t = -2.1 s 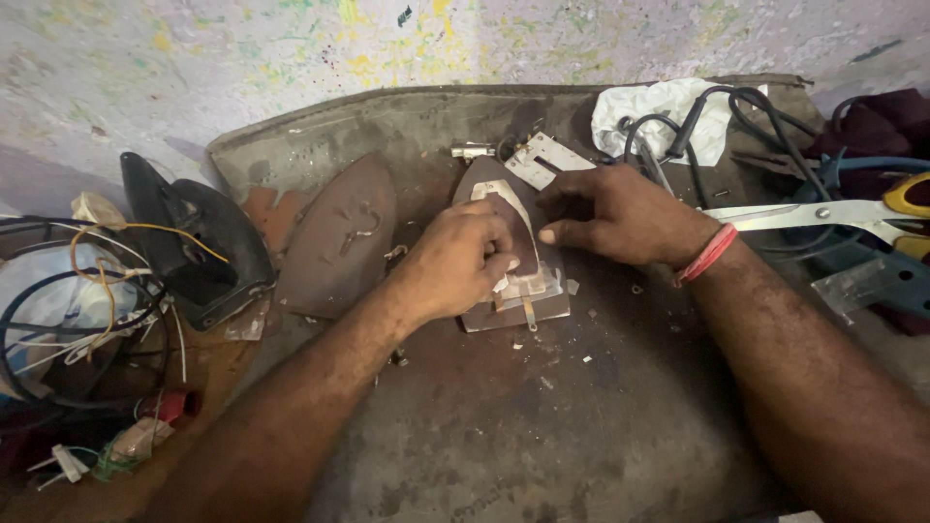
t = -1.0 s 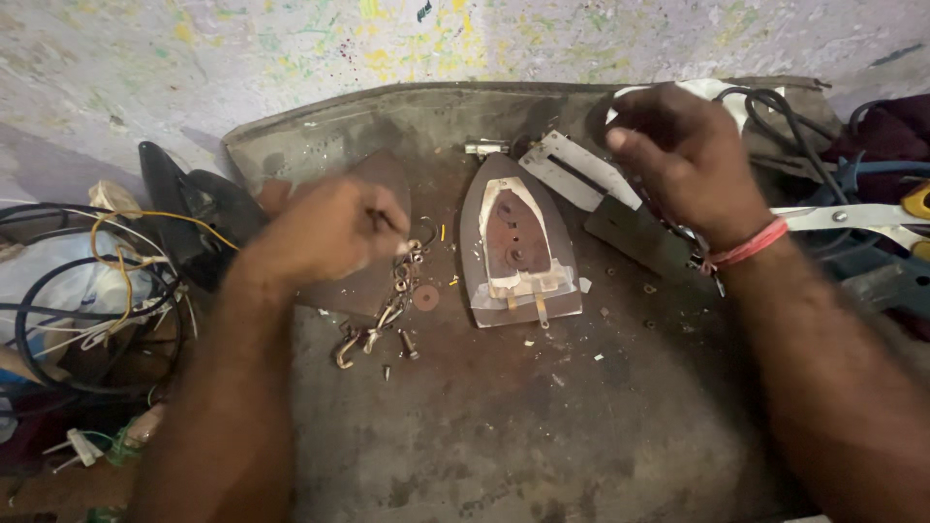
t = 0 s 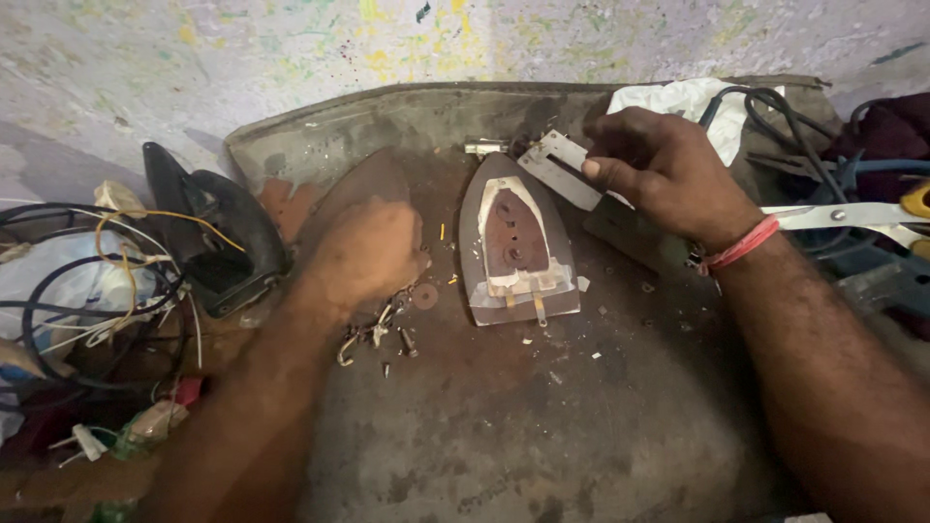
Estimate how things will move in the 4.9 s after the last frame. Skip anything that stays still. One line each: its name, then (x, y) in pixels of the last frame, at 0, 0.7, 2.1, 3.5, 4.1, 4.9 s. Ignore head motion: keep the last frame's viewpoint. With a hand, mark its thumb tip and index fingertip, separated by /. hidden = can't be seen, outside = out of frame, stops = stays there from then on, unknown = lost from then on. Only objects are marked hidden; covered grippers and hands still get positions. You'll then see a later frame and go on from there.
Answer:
left hand: (421, 263)/(406, 254) (439, 270)/(437, 257) (505, 195)/(522, 185) (530, 194)/(547, 191) (535, 198)/(548, 200) (480, 152)/(483, 146)
right hand: (589, 170)/(592, 133) (589, 175)/(590, 134) (580, 197)/(580, 167) (559, 210)/(554, 181) (555, 204)/(564, 192) (510, 275)/(491, 241)

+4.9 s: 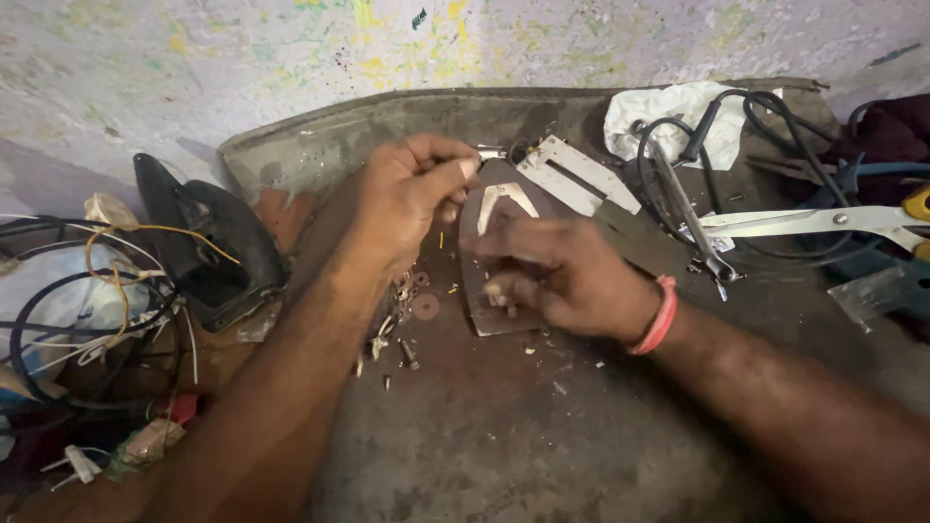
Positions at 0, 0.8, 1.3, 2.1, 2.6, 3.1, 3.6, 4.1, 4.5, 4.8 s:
left hand: (468, 166)/(472, 160) (513, 198)/(506, 199) (466, 162)/(463, 162) (466, 162)/(461, 163) (460, 162)/(457, 162) (458, 158)/(454, 160) (452, 154)/(448, 156) (447, 158)/(445, 157) (410, 205)/(385, 175) (408, 230)/(333, 185)
right hand: (501, 289)/(481, 255) (538, 226)/(544, 211) (541, 212)/(529, 193) (519, 217)/(508, 205) (519, 217)/(498, 206) (519, 218)/(496, 205) (501, 214)/(511, 199) (499, 215)/(504, 193) (497, 220)/(511, 198) (498, 217)/(513, 203)

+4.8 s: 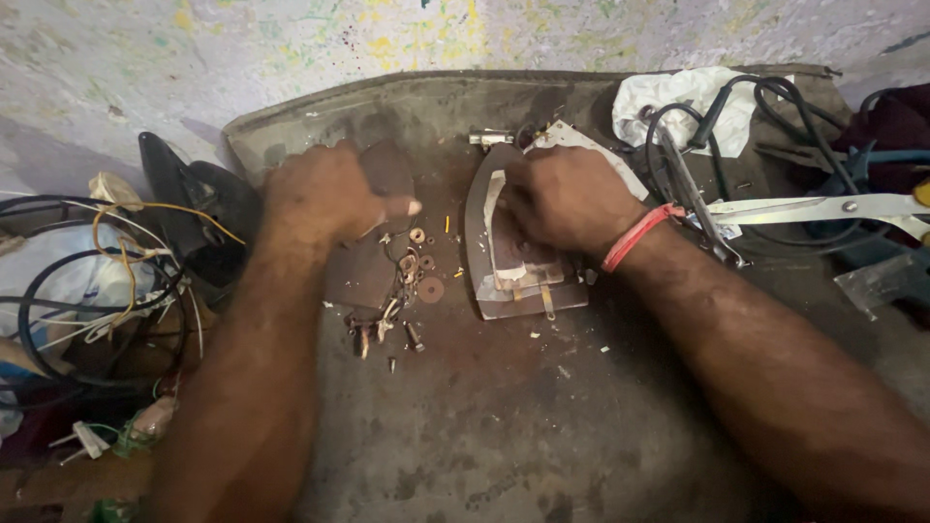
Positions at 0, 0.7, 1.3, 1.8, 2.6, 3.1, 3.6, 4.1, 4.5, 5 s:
rusty iron-shaped pressure plate: (360, 240) (360, 240) (360, 240) (360, 240) (360, 240) (360, 240) (360, 240) (360, 240) (360, 226) (355, 221)
left hand: (416, 211)/(341, 166) (396, 172)/(368, 143) (433, 250)/(379, 195) (349, 332)/(355, 327) (398, 302)/(420, 258) (379, 244)/(415, 226) (399, 258)/(333, 191) (406, 275)/(326, 183) (405, 270)/(322, 176) (387, 241)/(311, 165)
right hand: (507, 199)/(523, 185) (460, 281)/(438, 259) (509, 209)/(499, 172) (507, 212)/(500, 178) (509, 220)/(501, 182) stops

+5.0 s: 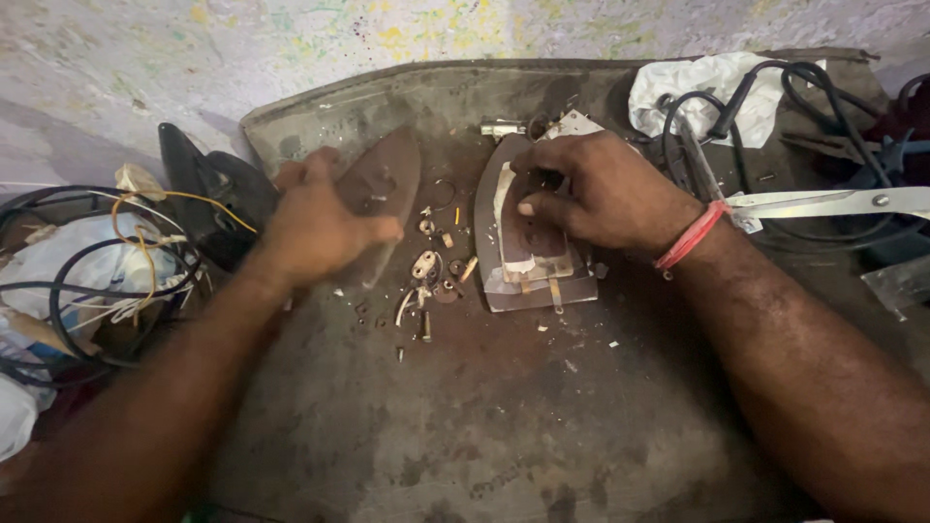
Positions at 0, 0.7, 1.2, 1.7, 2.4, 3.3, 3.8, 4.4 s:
left hand: (397, 228)/(323, 151) (396, 242)/(330, 139) (438, 312)/(433, 262) (384, 269)/(388, 257) (441, 306)/(447, 273) (395, 263)/(412, 251) (418, 287)/(410, 267) (521, 172)/(512, 160)

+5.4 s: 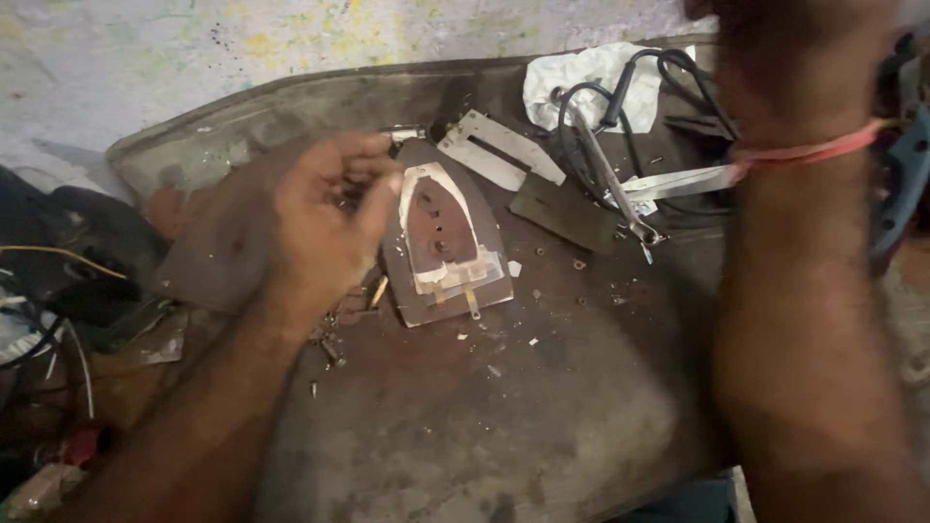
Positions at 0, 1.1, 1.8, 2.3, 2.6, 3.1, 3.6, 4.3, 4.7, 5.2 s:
dark rectangular sheet: (564, 215) (577, 220) (715, 66) (648, 125) stops
left hand: (397, 181)/(387, 141) (423, 190)/(410, 181) (421, 191)/(411, 184) (420, 193)/(409, 183) (420, 193)/(411, 183) (422, 192)/(411, 183) (433, 207)/(429, 193) (506, 239)/(493, 203) (389, 161)/(388, 150) (382, 155)/(381, 149)

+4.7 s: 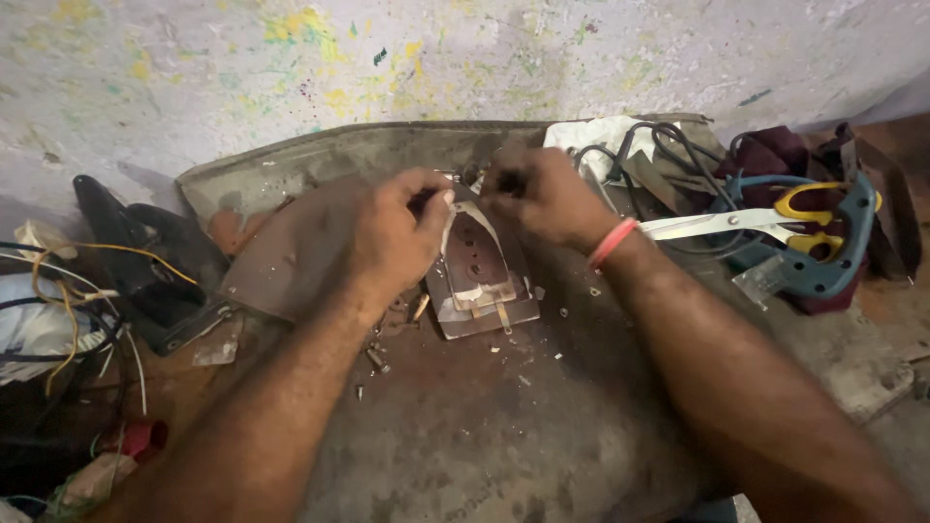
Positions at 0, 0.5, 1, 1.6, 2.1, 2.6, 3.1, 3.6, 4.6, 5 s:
left hand: (445, 196)/(443, 188) (439, 191)/(436, 187) (444, 196)/(442, 190) (440, 208)/(444, 197) (442, 209)/(445, 199) (442, 209)/(445, 198) (455, 252)/(453, 174) (462, 258)/(455, 160) (460, 260)/(448, 163) (461, 259)/(445, 163)
right hand: (489, 204)/(491, 196) (472, 235)/(467, 224) (464, 232)/(455, 209) (468, 237)/(460, 223) (462, 236)/(465, 224) (460, 235)/(466, 219) (463, 235)/(466, 220) (466, 235)/(466, 222) (467, 239)/(457, 220) (463, 236)/(467, 223)

